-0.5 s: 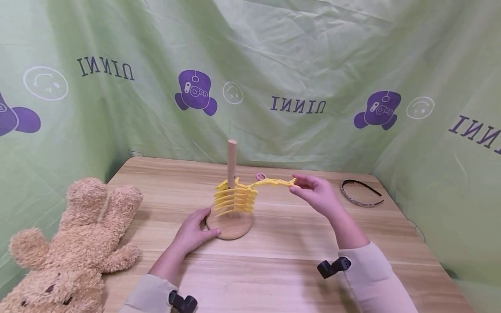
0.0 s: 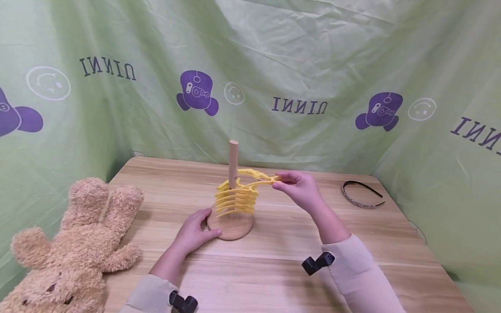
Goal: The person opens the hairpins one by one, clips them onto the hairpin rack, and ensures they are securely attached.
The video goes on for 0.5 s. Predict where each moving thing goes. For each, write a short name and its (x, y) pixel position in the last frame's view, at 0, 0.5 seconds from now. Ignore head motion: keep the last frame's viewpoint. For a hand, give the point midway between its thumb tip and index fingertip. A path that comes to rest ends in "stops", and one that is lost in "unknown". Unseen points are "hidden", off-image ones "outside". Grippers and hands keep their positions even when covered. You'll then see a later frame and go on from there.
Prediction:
yellow hair clip: (258, 178) (240, 177)
right hand: (274, 181) (256, 180)

